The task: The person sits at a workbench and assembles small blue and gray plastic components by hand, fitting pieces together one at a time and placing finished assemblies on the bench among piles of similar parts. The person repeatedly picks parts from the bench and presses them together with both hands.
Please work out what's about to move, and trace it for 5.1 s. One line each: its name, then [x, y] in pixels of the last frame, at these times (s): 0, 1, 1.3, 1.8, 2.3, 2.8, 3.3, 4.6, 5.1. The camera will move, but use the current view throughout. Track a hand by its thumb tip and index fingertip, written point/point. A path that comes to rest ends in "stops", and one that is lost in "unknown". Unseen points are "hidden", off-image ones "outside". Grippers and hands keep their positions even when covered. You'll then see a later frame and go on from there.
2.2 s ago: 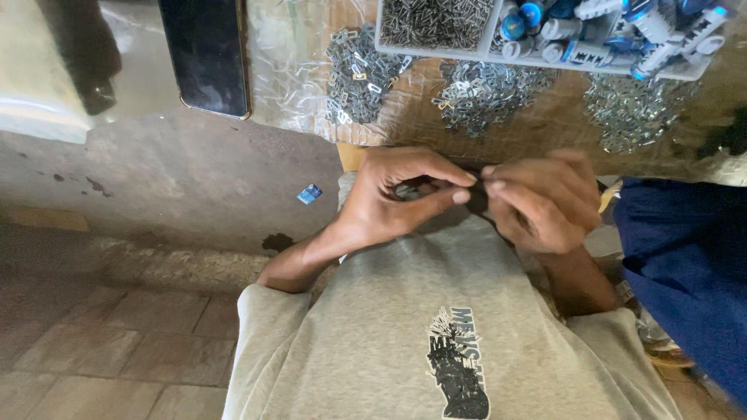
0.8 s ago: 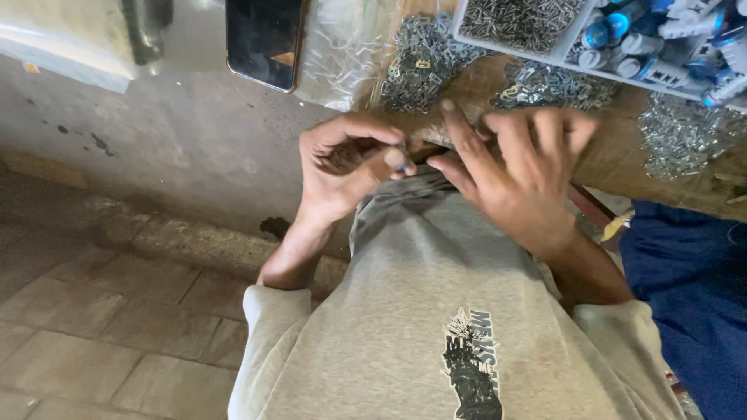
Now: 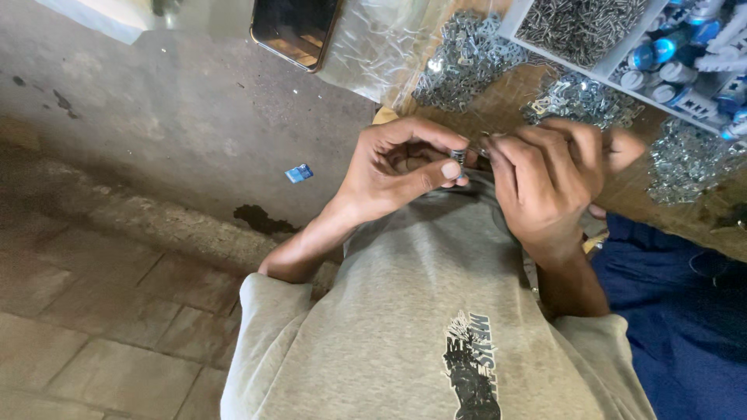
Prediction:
gray lock cylinder with blue cap: [459, 162] [473, 205] [450, 161] [486, 182] [512, 216] [516, 197] [527, 199] hidden hidden
key with black head: [739, 216] [739, 216] [739, 216] [739, 216] [739, 216] [716, 244] [567, 210] hidden hidden
left hand: [448, 169]/[459, 143] [459, 209]/[471, 189] [441, 166]/[448, 142] [477, 185]/[490, 162] [499, 223]/[513, 202] [511, 212]/[505, 194] [521, 212]/[539, 184] [578, 165]/[599, 135] [660, 121]/[703, 93]
right hand: [490, 140]/[500, 142] [467, 205]/[506, 178] [477, 162]/[478, 150] [493, 180]/[513, 182] [578, 230]/[595, 217] [728, 247]/[731, 238] [593, 218]/[580, 199] unknown

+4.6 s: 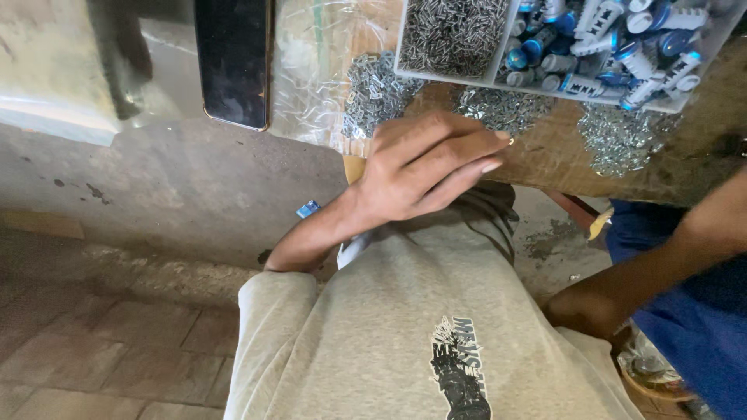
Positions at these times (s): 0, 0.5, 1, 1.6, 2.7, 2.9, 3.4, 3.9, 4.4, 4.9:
gray lock cylinder with blue cap: hidden hidden hidden [441, 59] [455, 64] [457, 56] [457, 62] [422, 56] [431, 53] [453, 60]
left hand: [499, 163]/[499, 135] [568, 104]/[590, 74] [420, 71]/[390, 45] [432, 71]/[426, 38] [445, 69]/[444, 45] [438, 69]/[440, 45] [446, 81]/[443, 48] [413, 62]/[410, 36] [421, 66]/[414, 37] [438, 74]/[435, 44]

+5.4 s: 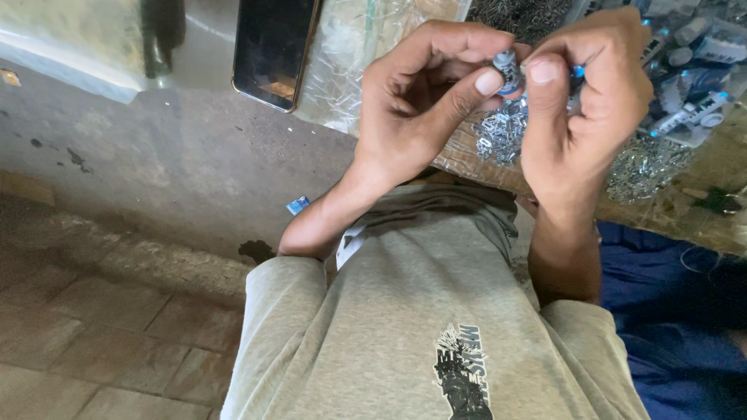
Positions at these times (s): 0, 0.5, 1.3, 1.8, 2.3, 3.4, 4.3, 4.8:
gray lock cylinder with blue cap: [507, 72] [495, 65] [493, 61] [500, 72] [501, 71] [493, 80] [484, 76] [477, 63]
left hand: [491, 81]/[495, 47] [482, 80]/[484, 51] [479, 71]/[481, 45] [489, 82]/[493, 57] [488, 80]/[493, 54] [479, 87]/[488, 62] [474, 86]/[478, 61] [464, 73]/[462, 48]
right hand: [531, 51]/[541, 67] [508, 70]/[533, 77] [535, 51]/[554, 55] [525, 78]/[535, 76] [530, 77]/[534, 71] [522, 86]/[532, 74] [521, 83]/[539, 69] [570, 42]/[574, 23]

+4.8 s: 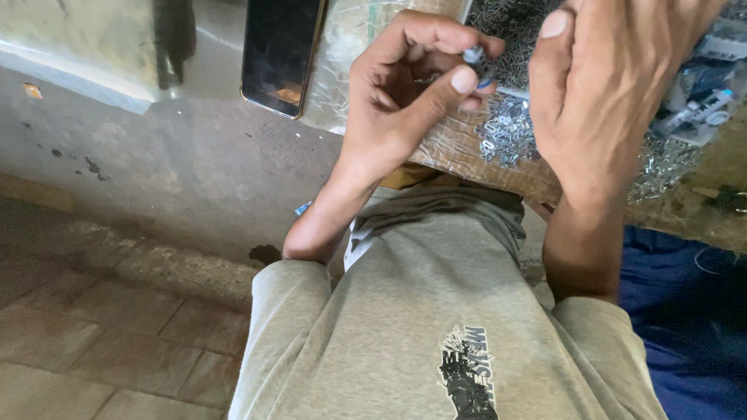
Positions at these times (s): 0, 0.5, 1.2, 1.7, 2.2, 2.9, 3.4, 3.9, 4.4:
gray lock cylinder with blue cap: [477, 66] [499, 82] [488, 85] [470, 187] [512, 224] [523, 224] [498, 240] [482, 210] [489, 217]
left hand: [465, 77]/[462, 51] [485, 95]/[483, 64] [470, 94]/[470, 69] [463, 195]/[461, 165] [500, 230]/[510, 202] [508, 228]/[521, 208] [488, 238]/[500, 225] [478, 215]/[487, 197] [483, 222]/[491, 203]
right hand: [571, 43]/[574, 24] [522, 82]/[533, 79] [691, 158]/[711, 145] [682, 223]/[685, 216] [568, 217]/[586, 202] [533, 220]/[550, 227] [499, 235]/[524, 209] [502, 210]/[512, 213] [486, 226]/[503, 232]

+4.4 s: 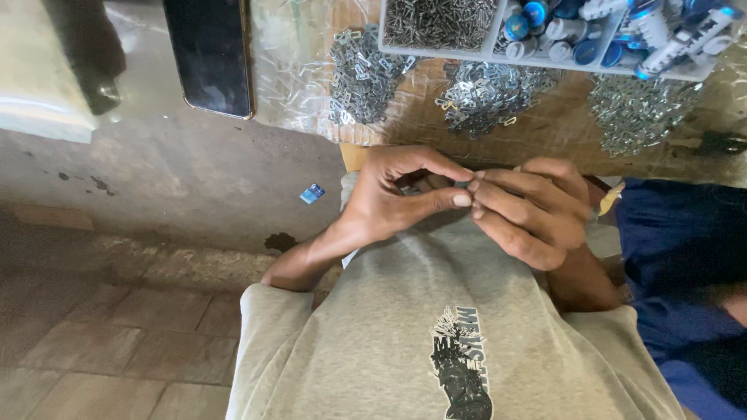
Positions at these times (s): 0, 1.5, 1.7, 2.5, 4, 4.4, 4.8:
gray lock cylinder with blue cap: [467, 190] [451, 189] [450, 187] [460, 187] [406, 175] [383, 176] [412, 176]
left hand: [462, 196]/[468, 175] [448, 200]/[456, 180] [445, 193]/[453, 177] [452, 189]/[464, 164] [401, 182]/[405, 155] [381, 181]/[382, 157] [403, 181]/[407, 157]
right hand: [465, 200]/[482, 206] [474, 181]/[485, 144] [489, 170]/[492, 165] [469, 187]/[498, 198] [414, 184]/[428, 192] [419, 166]/[430, 127] [426, 171]/[431, 173]

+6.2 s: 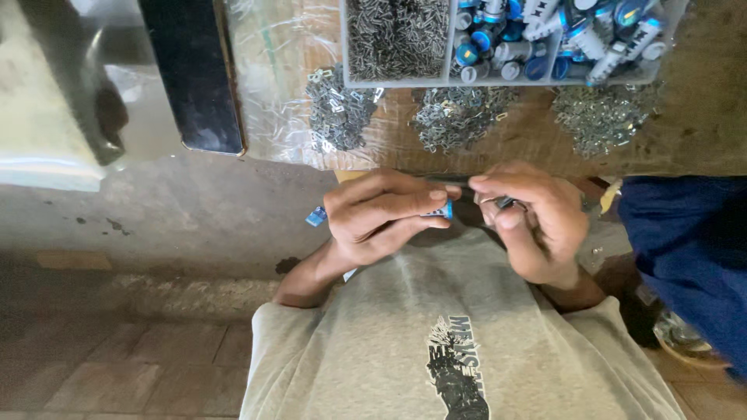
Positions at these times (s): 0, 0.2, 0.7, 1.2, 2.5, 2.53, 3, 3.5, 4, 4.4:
gray lock cylinder with blue cap: [438, 210] [441, 204] [501, 214] hidden hidden hidden hidden hidden hidden hidden
gray lock cylinder with blue cap: hidden hidden hidden hidden [315, 32] [317, 35] [378, 44] [400, 59] [407, 68] [407, 70]
key with black head: [500, 203] [513, 217] [549, 256] hidden [668, 127] stops
left hand: [439, 223]/[436, 198] [451, 219]/[443, 191] [433, 231]/[414, 185] [449, 143]/[442, 124] [303, 46]/[298, 31] [303, 48]/[299, 33] [373, 61]/[362, 30] [397, 72]/[387, 39] [400, 79]/[391, 47] [400, 79]/[390, 45]
right hand: [498, 204]/[489, 187] [472, 200]/[476, 183] [655, 239]/[536, 210] [731, 133]/outside [450, 34]/[463, 11] [453, 29]/[461, 11] [461, 12]/outside [415, 46]/[432, 47] [419, 51]/[437, 58] [416, 60]/[436, 60]

